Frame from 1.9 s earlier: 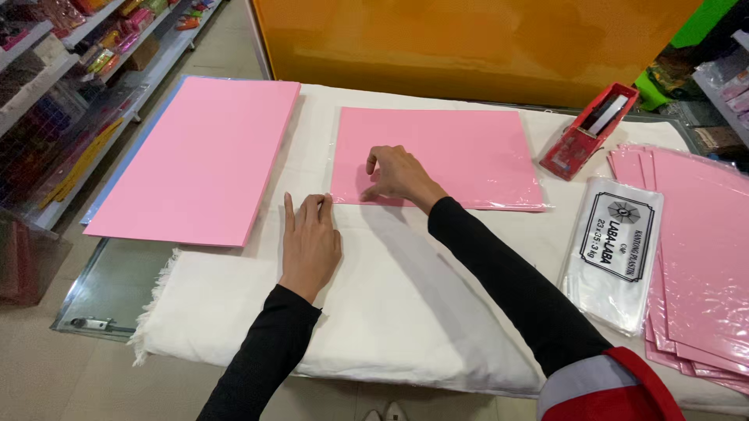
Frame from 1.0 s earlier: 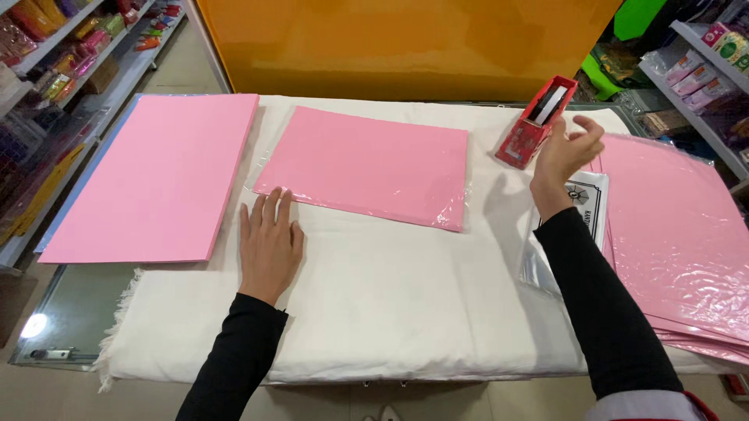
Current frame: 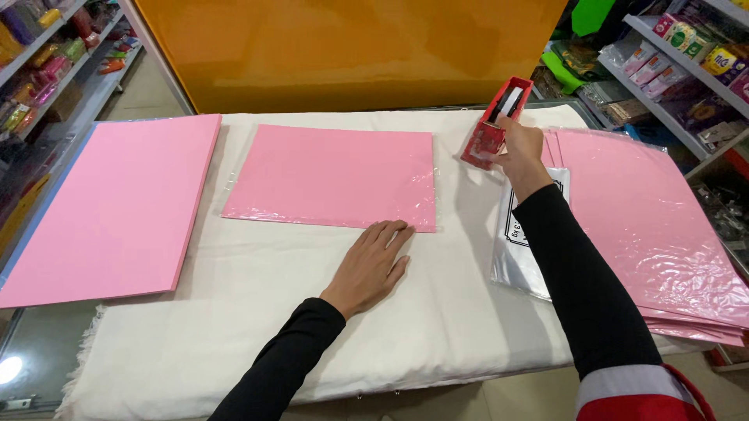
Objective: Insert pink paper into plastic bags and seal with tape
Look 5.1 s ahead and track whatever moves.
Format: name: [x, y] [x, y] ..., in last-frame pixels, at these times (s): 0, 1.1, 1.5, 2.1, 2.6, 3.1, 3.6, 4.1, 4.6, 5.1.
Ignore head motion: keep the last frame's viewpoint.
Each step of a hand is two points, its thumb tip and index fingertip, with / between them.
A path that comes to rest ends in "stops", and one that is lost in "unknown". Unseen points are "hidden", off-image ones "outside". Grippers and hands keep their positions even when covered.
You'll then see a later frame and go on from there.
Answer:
right hand: [496, 109]/[510, 123] [471, 135]/[471, 146] [430, 147]/[432, 147] [415, 204]/[411, 210] [424, 218]/[428, 225] [418, 221]/[427, 226] [421, 222]/[425, 222] [424, 221]/[427, 203] [429, 226]/[443, 202] [452, 182]/[450, 175]

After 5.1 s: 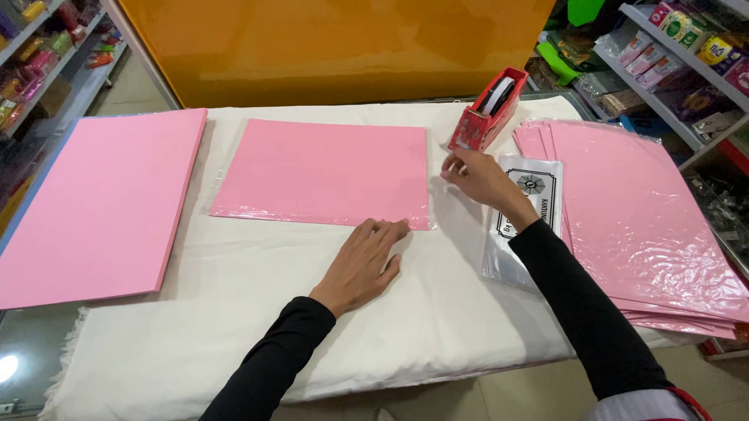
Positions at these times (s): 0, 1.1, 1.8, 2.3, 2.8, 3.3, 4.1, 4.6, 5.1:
pink paper in clear plastic bag: [325, 171] [347, 164] [347, 161] [344, 161] stops
left hand: [397, 260]/[405, 236] [337, 262]/[335, 242] [328, 250]/[336, 238] [311, 264]/[311, 258] [304, 251]/[307, 246] [303, 257]/[300, 256] [299, 254]/[293, 257] [294, 251]/[289, 256] [307, 246]/[320, 230]
right hand: [445, 175]/[443, 168] [433, 215]/[423, 188] [430, 195]/[426, 182] [425, 218]/[426, 215] [425, 209]/[424, 206] [427, 226]/[430, 222] [423, 219]/[432, 219] [423, 216]/[432, 216] [422, 214]/[430, 212]

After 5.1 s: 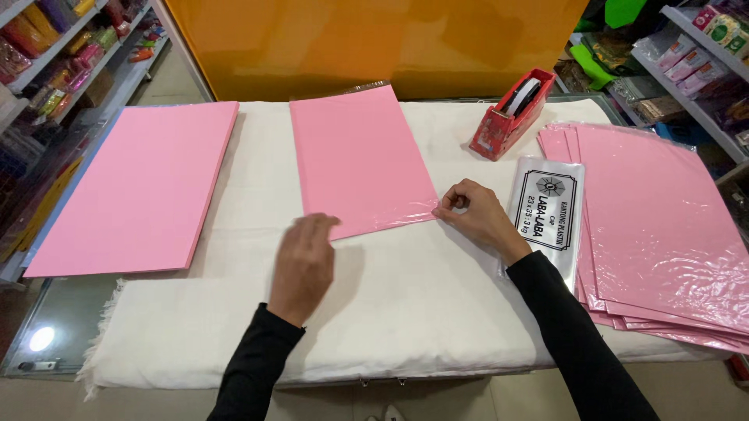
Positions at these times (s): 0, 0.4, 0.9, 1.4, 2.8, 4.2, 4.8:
left hand: [324, 238]/[337, 222] [388, 267]/[386, 233] [387, 264]/[383, 230] [384, 264]/[383, 230] stops
right hand: [437, 213]/[445, 211] [436, 216]/[443, 212] [491, 147]/[506, 143] [506, 132]/[517, 125] [396, 161]/[397, 159] [388, 219]/[397, 221] [387, 222]/[402, 212]

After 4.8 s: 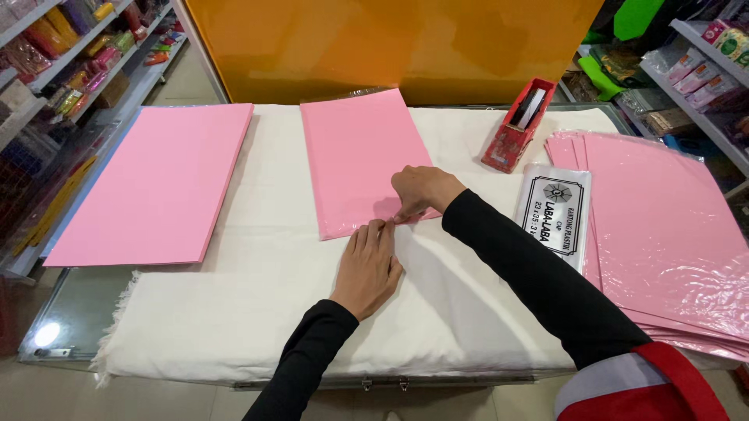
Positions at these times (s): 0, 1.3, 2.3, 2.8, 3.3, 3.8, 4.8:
left hand: [392, 257]/[391, 225] [394, 257]/[391, 221] [386, 257]/[384, 223] [355, 261]/[350, 232] [350, 255]/[348, 230] [350, 258]/[352, 231] [349, 263]/[350, 230]
right hand: [397, 221]/[412, 212] [519, 110]/[530, 115] [385, 172]/[381, 169] [376, 190]/[373, 200] [365, 221]/[368, 229] [361, 227]/[369, 229] [383, 221]/[407, 210]

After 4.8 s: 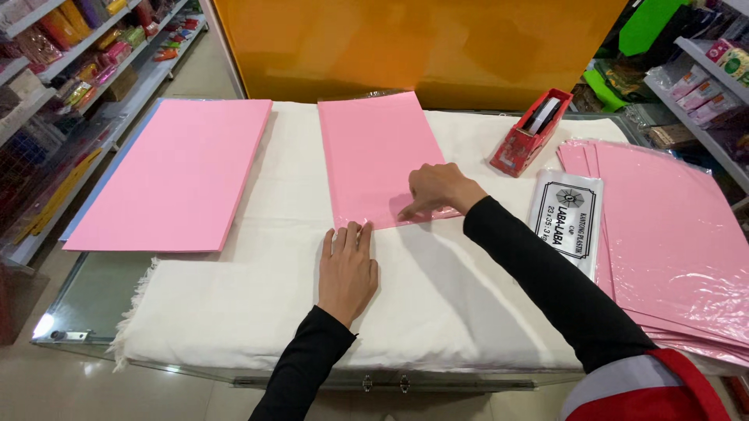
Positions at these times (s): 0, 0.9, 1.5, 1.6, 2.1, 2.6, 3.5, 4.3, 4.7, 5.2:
left hand: [367, 259]/[369, 227] [368, 255]/[371, 223] [366, 258]/[368, 224] [365, 260]/[366, 230] [346, 269]/[342, 236] [342, 266]/[340, 230] [346, 263]/[340, 231] [337, 257]/[315, 226] [337, 255]/[314, 220] [337, 254]/[320, 216]
right hand: [400, 219]/[423, 210] [536, 116]/[544, 121] [482, 143]/[493, 154] [464, 135]/[471, 144] [353, 216]/[353, 219] [350, 224]/[355, 228] [355, 229]/[364, 217] [533, 121]/[543, 140] [528, 125]/[537, 133] [505, 149]/[504, 148]

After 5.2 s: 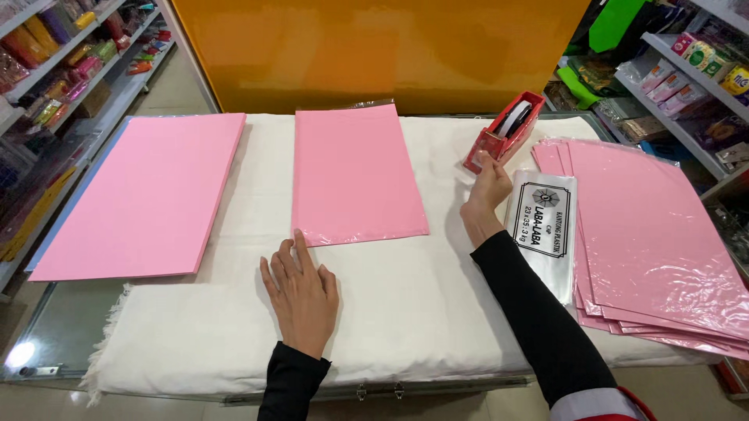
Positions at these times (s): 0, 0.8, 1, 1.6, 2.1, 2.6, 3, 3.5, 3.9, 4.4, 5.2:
pink paper in clear plastic bag: [355, 172] [342, 177] [343, 178] [342, 177] [343, 177] [342, 177] [342, 177] [343, 177] [343, 178] [333, 186] [343, 184]
left hand: [317, 270]/[297, 233] [381, 288]/[381, 255] [399, 283]/[396, 254] [394, 284]/[397, 254] [395, 285]/[397, 254] [395, 286]/[396, 256] [394, 286]/[396, 255] [395, 287]/[393, 250] [394, 287]/[389, 247] [381, 248]/[391, 242] [355, 239]/[368, 198]
right hand: [481, 154]/[480, 154] [375, 204]/[370, 211] [375, 210]/[369, 216] [387, 229]/[371, 207] [388, 233]/[374, 214] [397, 239]/[381, 223] [386, 247]/[382, 225] [389, 249]/[397, 224] [401, 212]/[409, 221] [383, 215]/[388, 223] [382, 205]/[376, 216]

